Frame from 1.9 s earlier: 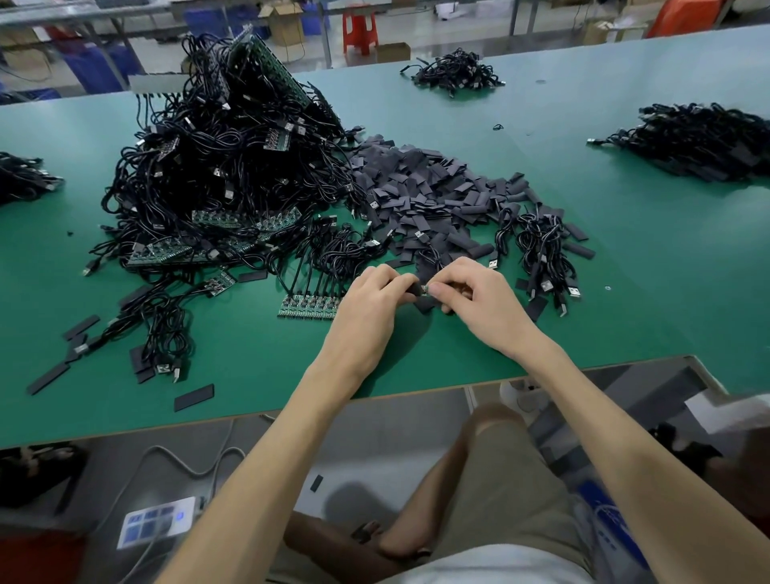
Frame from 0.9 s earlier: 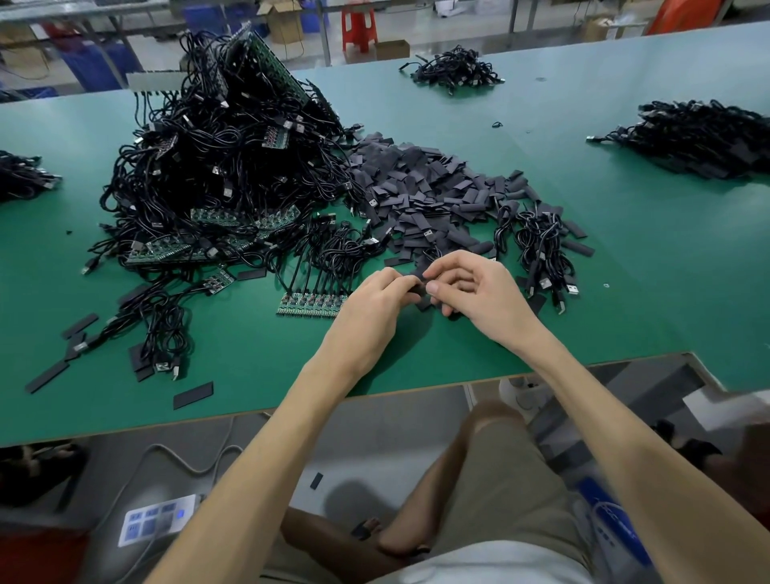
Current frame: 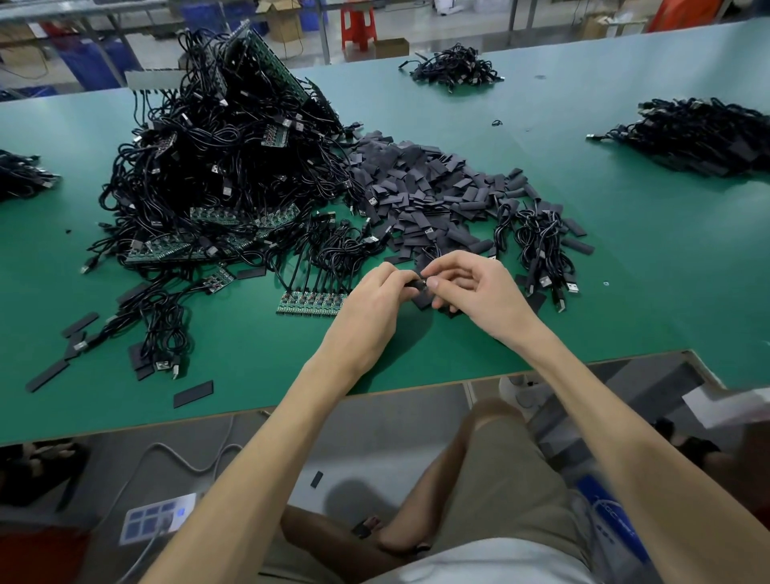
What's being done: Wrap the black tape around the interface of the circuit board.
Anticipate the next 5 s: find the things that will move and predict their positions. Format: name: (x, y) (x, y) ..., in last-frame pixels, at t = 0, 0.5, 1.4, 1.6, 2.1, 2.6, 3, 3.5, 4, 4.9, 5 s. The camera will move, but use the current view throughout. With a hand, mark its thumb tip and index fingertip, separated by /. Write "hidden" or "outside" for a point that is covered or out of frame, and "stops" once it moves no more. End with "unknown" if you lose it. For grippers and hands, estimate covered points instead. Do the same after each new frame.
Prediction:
black USB cable with small circuit board: (436, 266) (438, 267) (441, 261) (441, 263) (441, 262) (440, 256) (446, 253) (435, 258) (427, 258) (523, 231) (537, 221)
flat black sleeve: (416, 285) (416, 286) (413, 278) (415, 281) (416, 283) (414, 277) (418, 294) (419, 294) (443, 306) (500, 287) (503, 282)
left hand: (410, 290)/(411, 278) (410, 293)/(413, 279) (402, 285)/(400, 263) (403, 291)/(402, 275) (406, 290)/(405, 274) (390, 282)/(393, 282) (424, 300)/(416, 293) (433, 294)/(426, 278) (420, 243)/(432, 262) (524, 217)/(521, 226) (533, 218)/(528, 227)
right hand: (430, 283)/(425, 278) (431, 283)/(426, 292) (435, 276)/(435, 285) (437, 278)/(436, 288) (436, 280)/(433, 288) (430, 280)/(429, 269) (449, 260)/(443, 254) (450, 265)/(434, 257) (454, 271)/(428, 250) (422, 294)/(430, 290) (419, 291)/(423, 285)

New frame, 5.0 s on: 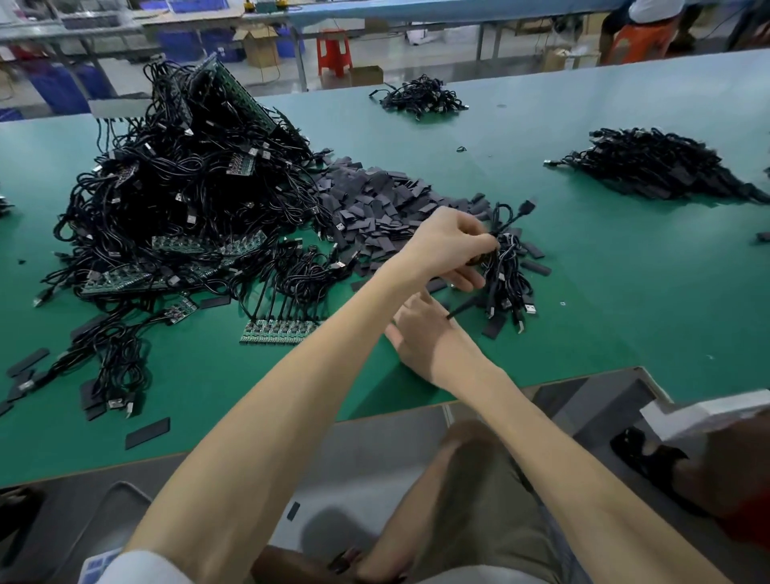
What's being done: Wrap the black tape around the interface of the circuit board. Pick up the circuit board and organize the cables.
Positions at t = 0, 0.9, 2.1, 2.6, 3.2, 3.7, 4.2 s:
circuit board strip with attached black cables: (286, 305) (286, 305) (313, 290) (333, 290) (331, 287) (328, 289) (324, 290)
black USB cable with small circuit board: hidden hidden (335, 293) (369, 289) stops
left hand: (489, 244)/(485, 252) (471, 254)/(490, 252) (323, 283)/(311, 277) (374, 281)/(369, 273) (373, 310)/(367, 301) (373, 312)/(366, 312) (372, 308)/(365, 313)
right hand: (384, 316)/(389, 309) (398, 322)/(384, 317) (371, 330)/(378, 306) (392, 315)/(398, 312) (388, 306)/(398, 310) (386, 315)/(402, 318) (385, 315)/(402, 323)

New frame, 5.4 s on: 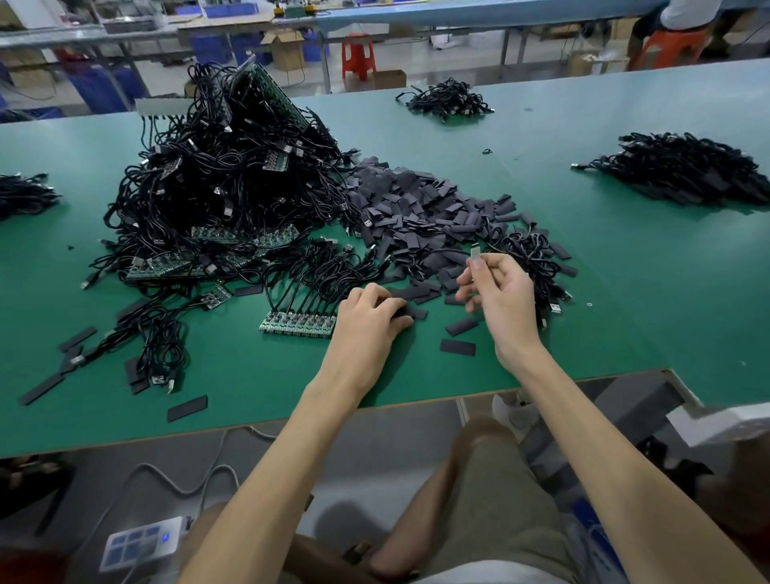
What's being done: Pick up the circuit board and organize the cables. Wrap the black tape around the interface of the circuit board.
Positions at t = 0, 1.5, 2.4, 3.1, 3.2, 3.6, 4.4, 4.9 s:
black USB cable with small circuit board: (443, 259) (417, 278) (394, 280) (402, 281) (406, 282) (426, 287) stops
flat black sleeve: (411, 312) (410, 329) (404, 330) (402, 320) (403, 322) (384, 313) (392, 302) (387, 300)
left hand: (406, 316)/(399, 305) (426, 319)/(411, 305) (407, 304)/(389, 307) (411, 300)/(407, 303) (416, 304)/(411, 306) (390, 289)/(398, 303) (392, 304)/(403, 299) (388, 303)/(401, 301)
right hand: (474, 263)/(469, 269) (427, 299)/(436, 292) (422, 308)/(413, 302) (428, 296)/(425, 293) (423, 305)/(424, 296) (461, 271)/(459, 274) (423, 303)/(418, 294) (429, 303)/(421, 295)

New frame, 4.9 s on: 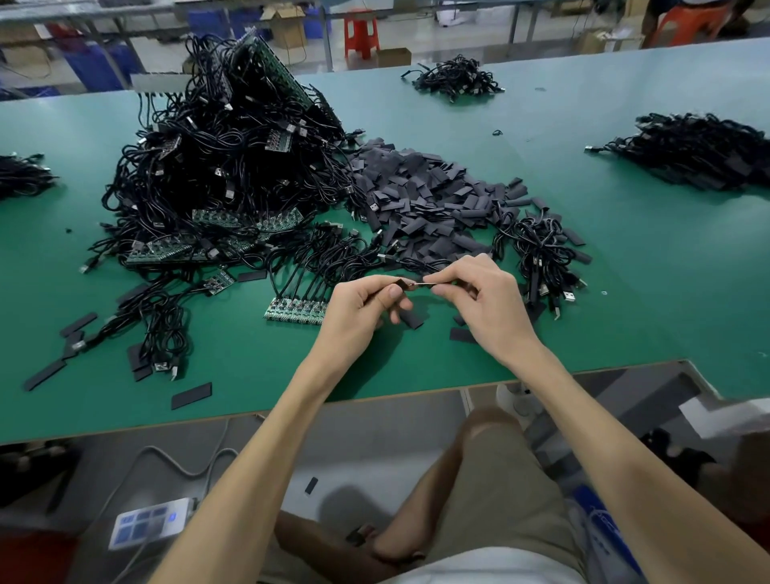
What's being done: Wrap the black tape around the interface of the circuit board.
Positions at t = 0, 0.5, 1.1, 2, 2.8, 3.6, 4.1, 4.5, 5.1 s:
left hand: (395, 289)/(410, 288) (397, 288)/(412, 273) (396, 294)/(409, 279) (393, 290)/(400, 289) (395, 296)/(400, 293) (396, 285)/(405, 297) (404, 295)/(412, 306) (410, 299)/(413, 294) (403, 293)/(403, 286)
right hand: (438, 290)/(430, 282) (438, 290)/(430, 282) (436, 291)/(429, 286) (434, 289)/(430, 283) (427, 295)/(425, 288) (427, 302)/(425, 294) (425, 303)/(426, 298) (428, 295)/(428, 288) (423, 296)/(427, 283)

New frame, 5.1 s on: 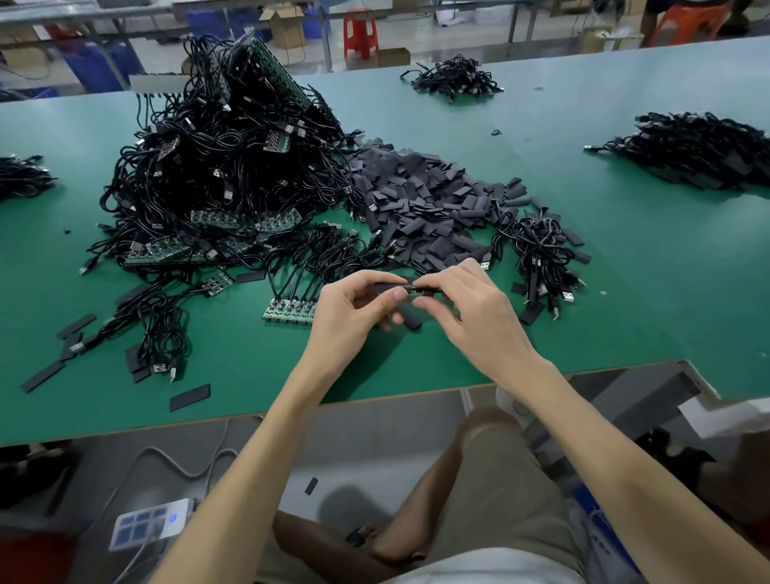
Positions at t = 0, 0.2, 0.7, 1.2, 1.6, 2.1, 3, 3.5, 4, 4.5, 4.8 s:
left hand: (402, 293)/(402, 286) (403, 292)/(403, 287) (402, 299)/(405, 295) (401, 302)/(402, 297) (397, 296)/(400, 287) (401, 308)/(406, 296) (402, 306)/(405, 296) (403, 306)/(408, 302) (404, 307)/(408, 303) (391, 277)/(401, 303) (394, 280)/(404, 295)
right hand: (422, 296)/(425, 283) (425, 292)/(431, 284) (425, 299)/(430, 299) stops

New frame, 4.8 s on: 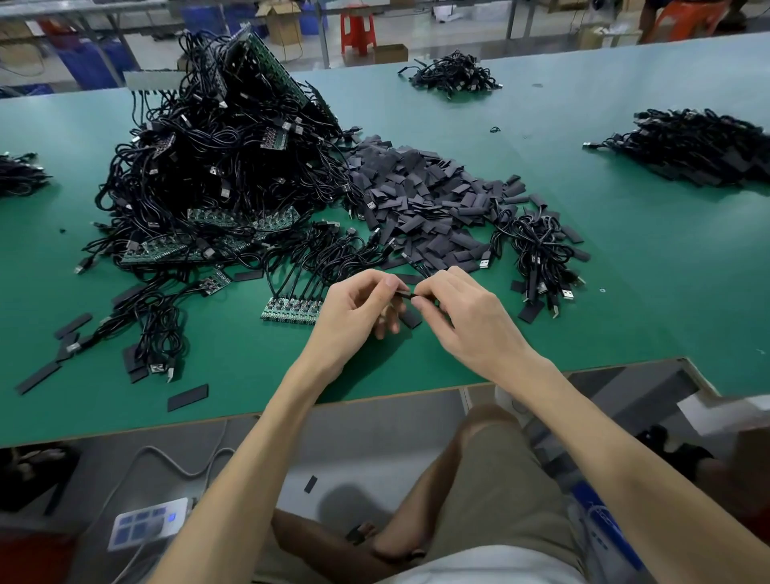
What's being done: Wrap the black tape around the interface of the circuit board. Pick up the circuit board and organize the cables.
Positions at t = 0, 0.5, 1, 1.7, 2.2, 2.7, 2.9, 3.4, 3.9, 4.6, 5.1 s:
black USB cable with small circuit board: (431, 272) (429, 273) (431, 273) (432, 273) (433, 281) (424, 281) (416, 286) (399, 286) (380, 277) (537, 239) (524, 266)
flat black sleeve: (399, 293) (399, 298) (395, 295) (395, 293) (405, 299) (489, 300) (510, 292) (480, 314) (391, 360) hidden hidden
left hand: (393, 279)/(404, 294) (400, 292)/(407, 299) (398, 295)/(400, 291) (381, 281)/(396, 291) (394, 287)/(409, 293) (402, 288)/(414, 292) (400, 286)/(413, 301) (391, 280)/(395, 294) (381, 260)/(392, 268) (516, 245)/(514, 247) (505, 260)/(518, 249)
right hand: (420, 298)/(425, 301) (420, 299)/(426, 303) (423, 301)/(432, 304) (418, 308)/(421, 293) (446, 282)/(453, 269) (427, 287)/(432, 272) (424, 290)/(427, 276) (408, 302)/(400, 261) (408, 307)/(407, 271) (431, 314)/(445, 324) (434, 317)/(437, 324)

